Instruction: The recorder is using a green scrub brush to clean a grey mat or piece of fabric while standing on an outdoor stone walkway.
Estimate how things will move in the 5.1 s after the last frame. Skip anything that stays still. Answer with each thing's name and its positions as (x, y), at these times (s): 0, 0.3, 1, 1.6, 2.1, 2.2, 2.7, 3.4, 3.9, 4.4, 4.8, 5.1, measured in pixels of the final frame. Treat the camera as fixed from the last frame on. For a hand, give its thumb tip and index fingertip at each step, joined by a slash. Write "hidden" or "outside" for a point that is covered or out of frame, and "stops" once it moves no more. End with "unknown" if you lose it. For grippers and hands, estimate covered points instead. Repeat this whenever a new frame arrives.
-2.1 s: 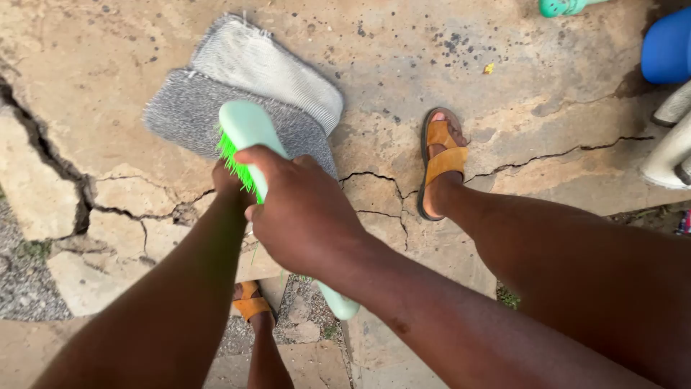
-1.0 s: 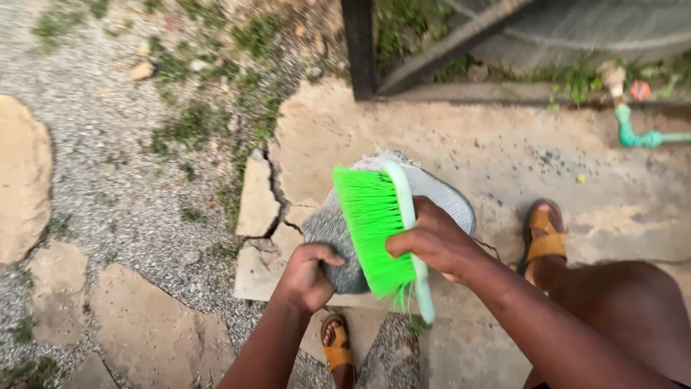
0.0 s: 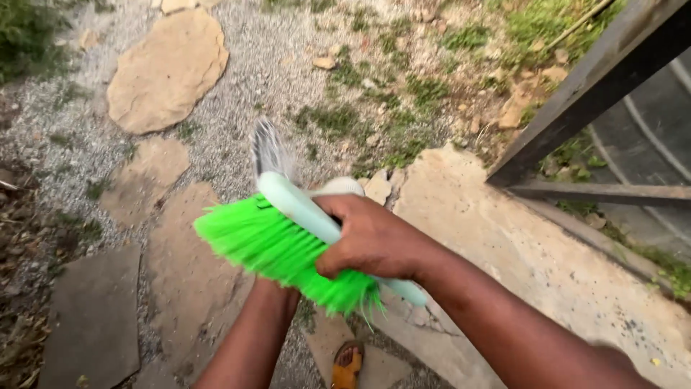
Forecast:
green scrub brush: (294, 243) (248, 229) (204, 158) (154, 56) outside outside outside outside outside outside outside outside
grey fabric mat: (275, 160) (290, 166) (262, 241) (179, 129) (149, 71) (139, 52) outside outside outside outside outside outside
left hand: (277, 217)/(298, 210) (292, 213)/(300, 208) (177, 125)/(202, 124) (139, 69)/(156, 69) (143, 29)/(154, 23) (128, 13)/(132, 12) outside outside outside outside outside outside
right hand: (324, 267)/(298, 231) (282, 257)/(263, 224) (214, 170)/(196, 151) (168, 64)/(145, 51) outside outside outside outside outside outside outside outside

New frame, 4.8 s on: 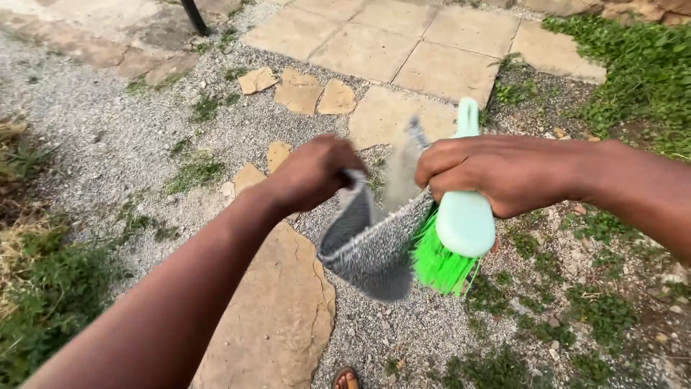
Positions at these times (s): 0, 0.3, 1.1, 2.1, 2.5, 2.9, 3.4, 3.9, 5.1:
green scrub brush: (459, 221) (412, 198) (383, 107) outside outside outside outside outside outside
grey fabric mat: (373, 243) (331, 214) (309, 102) outside outside outside outside outside outside
left hand: (354, 180)/(357, 184) (357, 154)/(369, 148) (292, 75)/(298, 60) outside outside outside outside outside outside
right hand: (462, 215)/(446, 209) (414, 199)/(389, 192) (390, 109)/(385, 109) outside outside outside outside outside outside

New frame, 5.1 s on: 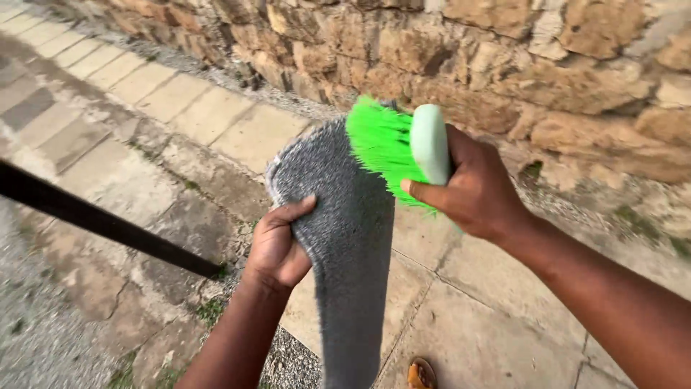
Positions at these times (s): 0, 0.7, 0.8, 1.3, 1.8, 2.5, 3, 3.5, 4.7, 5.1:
green scrub brush: (405, 151) (393, 47) (310, 49) (264, 15) outside outside outside outside outside outside
grey fabric mat: (345, 238) (312, 102) (326, 124) (262, 55) (271, 31) outside outside outside outside outside
left hand: (307, 199)/(324, 186) (254, 76)/(282, 63) (266, 64)/(286, 56) (220, 13)/(246, 11) outside outside outside outside outside outside
right hand: (405, 186)/(411, 146) (397, 78)/(398, 41) (328, 78)/(326, 41) (273, 38)/outside outside outside outside outside outside outside

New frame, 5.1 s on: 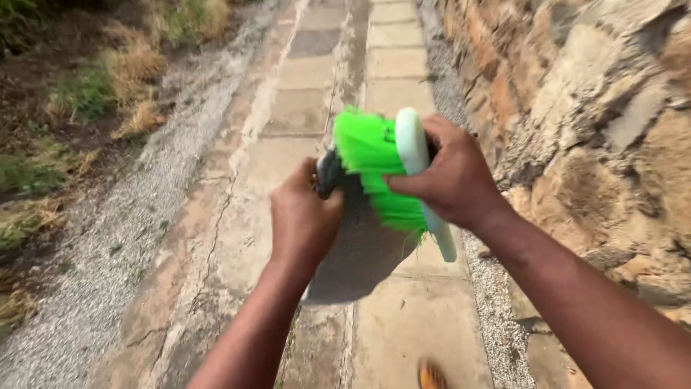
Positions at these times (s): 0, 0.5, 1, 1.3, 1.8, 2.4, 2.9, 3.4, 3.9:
green scrub brush: (394, 168) (402, 78) (375, 27) (394, 8) outside outside outside outside outside
grey fabric mat: (354, 243) (389, 152) (397, 131) (379, 85) (356, 42) (360, 39) outside outside outside
left hand: (333, 190)/(328, 171) (378, 77)/(385, 85) (370, 53)/(384, 52) (360, 29)/(377, 32) outside outside outside outside outside
right hand: (389, 182)/(400, 153) (397, 85)/(399, 64) (375, 48)/(366, 8) (391, 22)/outside outside outside outside outside outside

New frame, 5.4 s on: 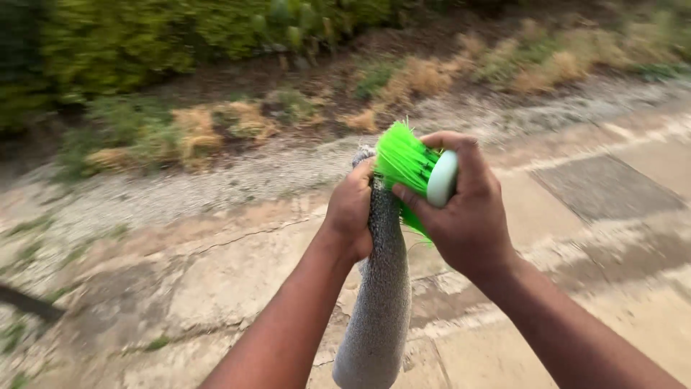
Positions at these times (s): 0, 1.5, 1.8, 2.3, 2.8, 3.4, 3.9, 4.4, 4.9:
green scrub brush: (416, 173) (462, 235) (455, 230) (462, 248) (462, 255) (462, 261) (460, 269) (444, 275) (429, 287)
grey fabric mat: (380, 281) (425, 359) (415, 354) (444, 364) (447, 369) (436, 374) (454, 381) (445, 382) (422, 381)
left hand: (379, 150)/(409, 148) (386, 197)/(412, 196) (381, 198)/(411, 196) (387, 218)/(414, 218) (391, 227)/(417, 227) (390, 231)/(415, 232) (396, 240)/(428, 240) (389, 220)/(425, 219) (374, 235)/(406, 235)
right hand: (396, 182)/(428, 140) (427, 258)/(471, 199) (427, 259)/(466, 199) (438, 276)/(472, 216) (441, 283)/(471, 223) (439, 291)/(468, 229) (431, 302)/(458, 238) (447, 295)/(467, 249) (423, 296)/(438, 270)

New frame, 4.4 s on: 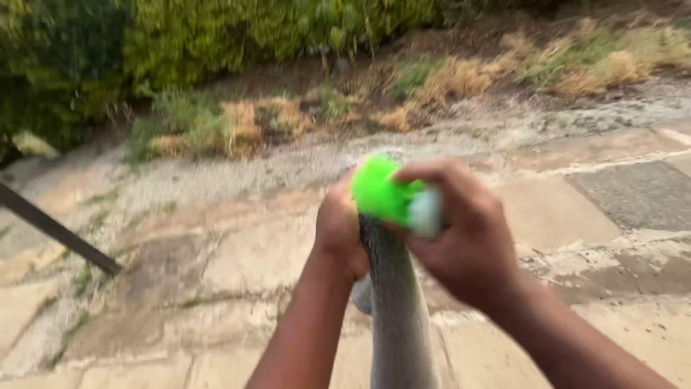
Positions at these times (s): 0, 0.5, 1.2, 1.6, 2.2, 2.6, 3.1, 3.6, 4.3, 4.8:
green scrub brush: (394, 198) (392, 219) (413, 190) (450, 211) (401, 209) (376, 202) (412, 211) (418, 203) (425, 166) (407, 113)
grey fabric mat: (395, 292) (381, 295) (382, 283) (372, 275) (386, 288) (389, 288) (383, 276) (386, 277) (383, 249) (401, 199)
left hand: (361, 161)/(391, 162) (352, 176)/(378, 178) (348, 166)/(378, 168) (344, 152)/(367, 155) (374, 166)/(390, 167) (363, 161)/(387, 168) (362, 159)/(391, 166) (359, 159)/(382, 163) (386, 144)/(405, 149) (411, 97)/(428, 98)
right hand: (397, 216)/(410, 175) (387, 227)/(398, 203) (397, 207)/(414, 178) (432, 216)/(442, 190) (396, 220)/(410, 193) (390, 216)/(402, 188) (408, 221)/(414, 205) (417, 218)/(418, 202) (414, 182)/(432, 156) (427, 125)/(430, 102)

